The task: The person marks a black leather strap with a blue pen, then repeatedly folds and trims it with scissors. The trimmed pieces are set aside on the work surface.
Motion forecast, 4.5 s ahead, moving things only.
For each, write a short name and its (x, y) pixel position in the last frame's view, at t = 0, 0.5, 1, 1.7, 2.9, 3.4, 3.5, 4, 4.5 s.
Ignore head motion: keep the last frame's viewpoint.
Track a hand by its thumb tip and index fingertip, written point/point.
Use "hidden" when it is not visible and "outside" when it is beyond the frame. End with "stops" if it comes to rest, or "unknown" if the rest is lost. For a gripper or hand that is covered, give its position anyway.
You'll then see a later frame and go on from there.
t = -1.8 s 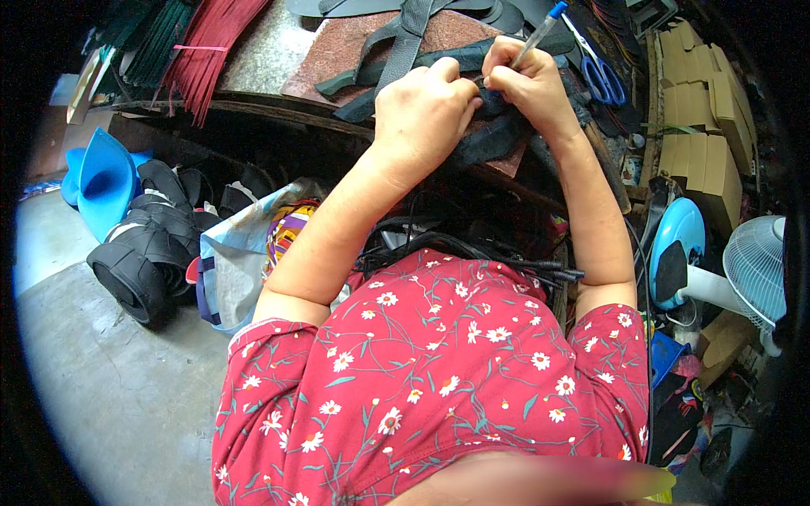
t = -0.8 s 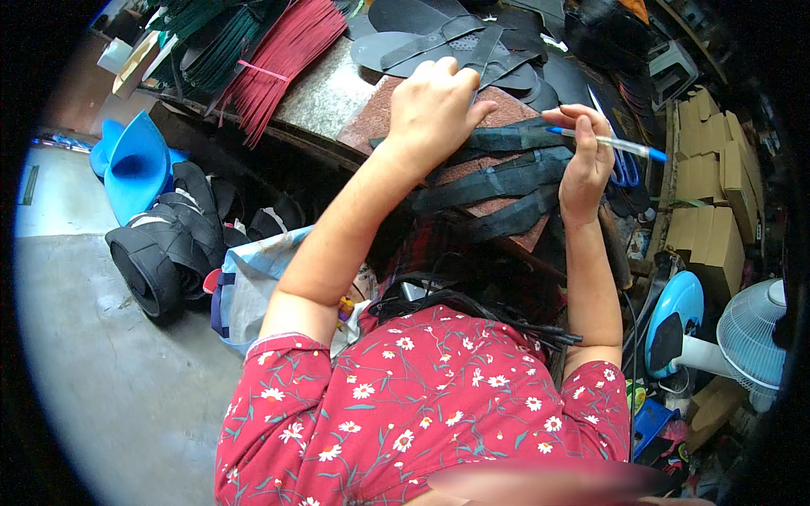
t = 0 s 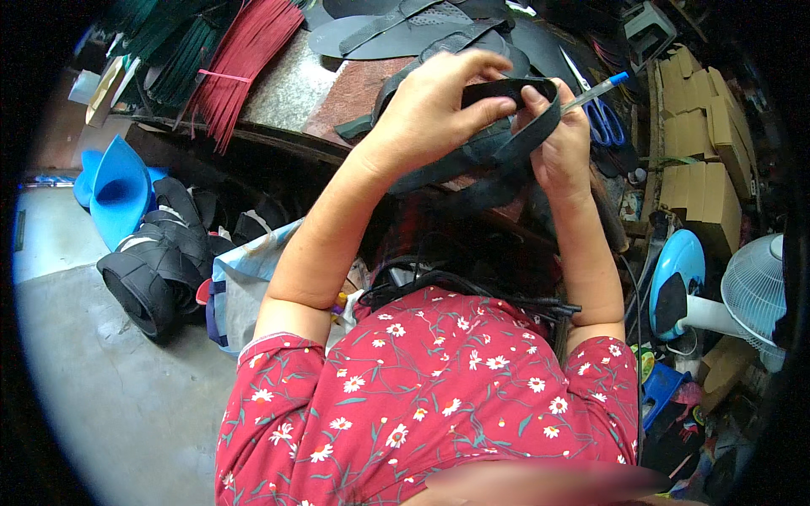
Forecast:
blue ballpoint pen: (582, 99) (607, 127) (560, 139) (535, 163) (542, 117) (595, 106) (593, 97) (562, 67) (562, 73)
black leather strap: (513, 89) (526, 84) (505, 93) (499, 95) (508, 117) (484, 120) (483, 119) (481, 123) (481, 128)
left hand: (501, 94)/(501, 66) (492, 96)/(479, 85) (497, 107)/(492, 101) (490, 100)/(495, 103) (491, 123)/(488, 78) (485, 97)/(488, 95) (483, 97)/(486, 94) (484, 101)/(490, 97) (484, 104)/(490, 100)
right hand: (529, 86)/(530, 88) (545, 97)/(551, 96) (511, 112)/(514, 98) (512, 124)/(508, 101) (510, 123)/(506, 117) (577, 83)/(539, 100) (570, 77)/(547, 86) (520, 73)/(520, 74) (523, 80)/(523, 80)

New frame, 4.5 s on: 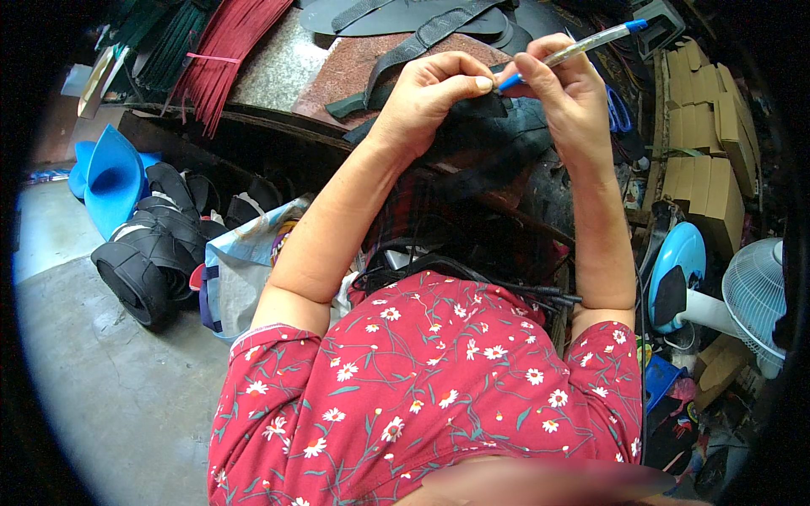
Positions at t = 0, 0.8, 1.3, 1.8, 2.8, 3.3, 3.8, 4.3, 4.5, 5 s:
blue ballpoint pen: (570, 53) (612, 153) (560, 89) (544, 89) (541, 81) (543, 82) (550, 88) (584, 108) (578, 102) (542, 105)
black leather strap: (481, 108) (549, 104) (488, 123) (487, 130) (489, 132) (493, 127) (494, 131) (476, 133) stops
black leather strap: (433, 30) (433, 30) (433, 30) (433, 30) (433, 30) (433, 30) (433, 30) (443, 17) (441, 19) (517, 84)
left hand: (485, 82)/(491, 78) (528, 121)/(510, 99) (480, 122)/(468, 109) (477, 129)/(472, 116) (471, 134)/(474, 122) (471, 135)/(475, 123) (478, 139)/(475, 125) (428, 54)/(418, 36) (420, 54)/(411, 42) (520, 59)/(510, 52)
right hand: (527, 58)/(527, 58) (580, 113)/(579, 100) (501, 95)/(505, 97) (494, 94)/(498, 102) (499, 95)/(502, 101) (500, 94)/(501, 100) (508, 104)/(513, 105) (554, 107)/(530, 85) (551, 107)/(532, 94) (523, 83)/(523, 52)

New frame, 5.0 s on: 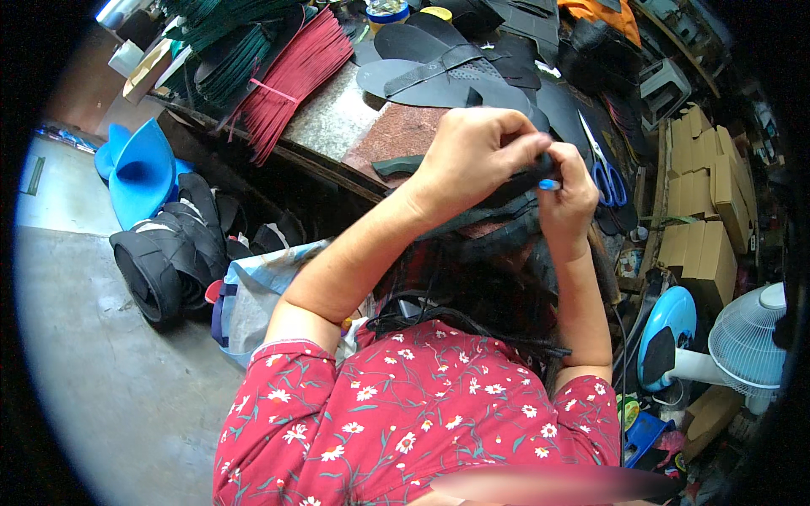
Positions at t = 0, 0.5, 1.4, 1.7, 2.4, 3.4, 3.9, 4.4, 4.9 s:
blue ballpoint pen: (549, 185) (627, 172) (567, 202) (552, 208) (579, 179) (537, 190) (572, 136) stops
black leather strap: (532, 175) (555, 158) (533, 162) (532, 161) (536, 176) (512, 176) (487, 178) stops
left hand: (536, 147)/(528, 139) (499, 155)/(493, 137) (523, 170)/(525, 162) (524, 169)/(527, 162) (518, 183)/(511, 171) (509, 164)/(511, 163) (490, 154)/(495, 153) stops
right hand: (536, 165)/(539, 140) (583, 157)/(590, 159) (535, 179)/(542, 167) (532, 181)/(538, 164) (547, 178)/(543, 179) (514, 182)/(512, 174) (536, 135)/(535, 134) stops

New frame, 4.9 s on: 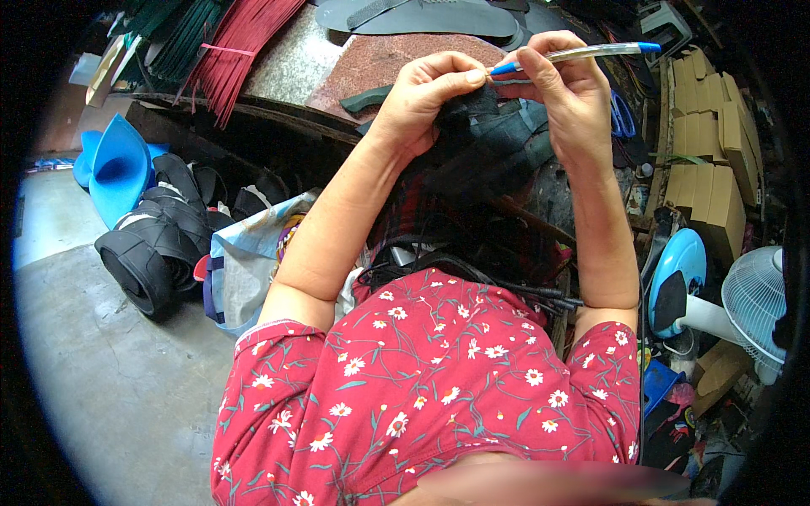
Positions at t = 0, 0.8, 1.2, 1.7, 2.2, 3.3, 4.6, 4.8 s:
blue ballpoint pen: (573, 56) (605, 95) (606, 98) (564, 94) (551, 100) (550, 100) (584, 108) (583, 114)
black leather strap: (473, 101) (541, 100) (526, 118) (497, 138) (493, 134) (487, 137) (466, 137) (466, 137)
black leather strap: (377, 9) (377, 9) (377, 9) (377, 9) (377, 9) (377, 9) (377, 9) outside
left hand: (478, 75)/(484, 76) (526, 115)/(515, 83) (498, 124)/(492, 105) (479, 144)/(478, 130) (478, 146)/(479, 137) (472, 150)/(467, 143) (410, 2)/outside outside
right hand: (531, 55)/(526, 52) (541, 105)/(552, 86) (588, 113)/(572, 102) (515, 101)/(520, 107) (498, 111)/(503, 114) (498, 114)/(502, 116) (547, 86)/(527, 73) (552, 104)/(533, 91)

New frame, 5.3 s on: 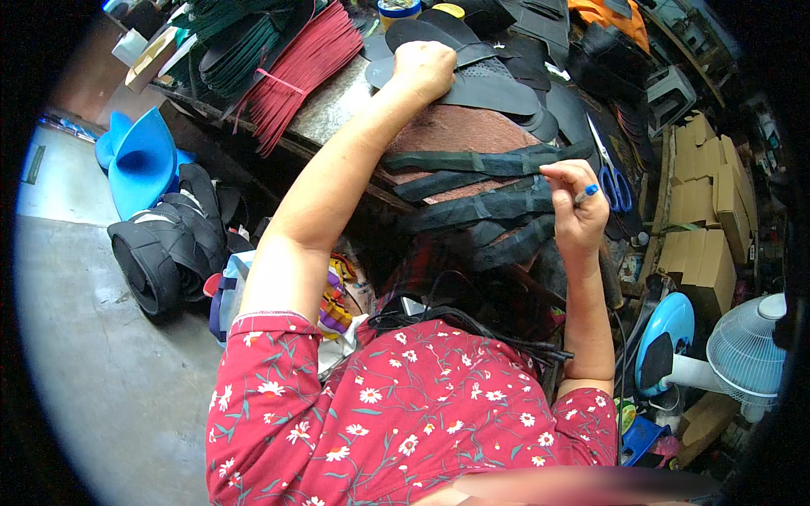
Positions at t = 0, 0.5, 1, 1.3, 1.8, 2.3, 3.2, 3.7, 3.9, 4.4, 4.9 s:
blue ballpoint pen: (581, 197) (576, 188) (627, 188) (633, 200) (602, 208) (587, 208) (561, 222) (607, 196) (617, 172) (559, 200) (614, 177)
black leather strap: (471, 54) (546, 160) (558, 169) (555, 173) (539, 162) (535, 164) (535, 161) (550, 175) (543, 174) (522, 173) (500, 181)
left hand: (446, 70)/(439, 65) (539, 156)/(534, 129) (526, 177)/(519, 163) (510, 170)/(498, 160) (526, 173)/(520, 165) (526, 173)/(524, 170) (527, 174)/(522, 170) (530, 193)/(525, 181) (515, 212)/(532, 196) (532, 179)/(529, 155) (507, 159)/(512, 154)
right hand: (555, 178)/(546, 169) (533, 167)/(540, 153) (569, 173)/(570, 169) (576, 172)/(584, 176) (545, 180)/(551, 173) (536, 180)/(544, 173) (532, 193)/(538, 168) (562, 182)/(547, 178) (576, 159)/(574, 187) (526, 186)/(527, 179) (602, 151)/(566, 165)

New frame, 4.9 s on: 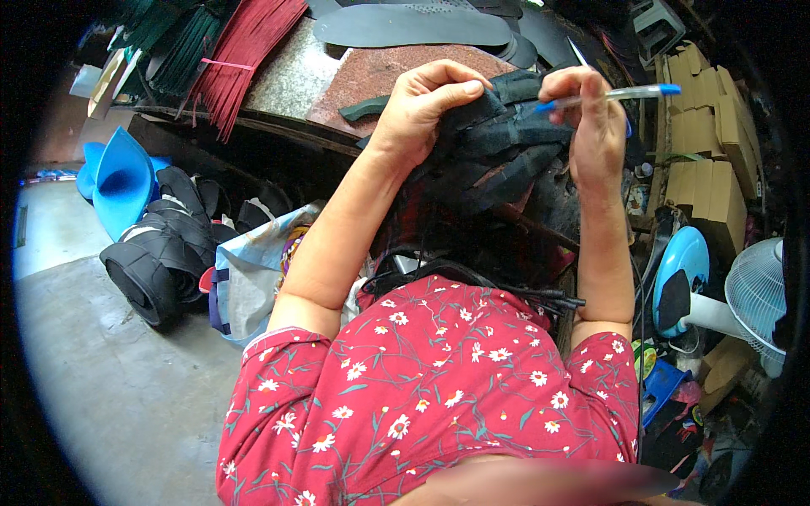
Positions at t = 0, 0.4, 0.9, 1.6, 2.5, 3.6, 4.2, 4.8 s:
blue ballpoint pen: (607, 96) (566, 59) (566, 58) (579, 70) (560, 86) (545, 82) (526, 78) (525, 79)
black leather strap: (473, 114) (472, 119) (475, 121) (484, 110) (500, 108) (494, 138) stops
left hand: (477, 89)/(483, 83) (480, 96)/(486, 90) (483, 100)/(490, 95) (487, 91)/(493, 84) (493, 116)/(478, 103) (481, 151)/(475, 138) stops
right hand: (588, 67)/(548, 88) (519, 64)/(522, 60) (519, 68)/(519, 61) (558, 103)/(535, 83) (520, 112)/(509, 102) (494, 107)/(496, 110) stops

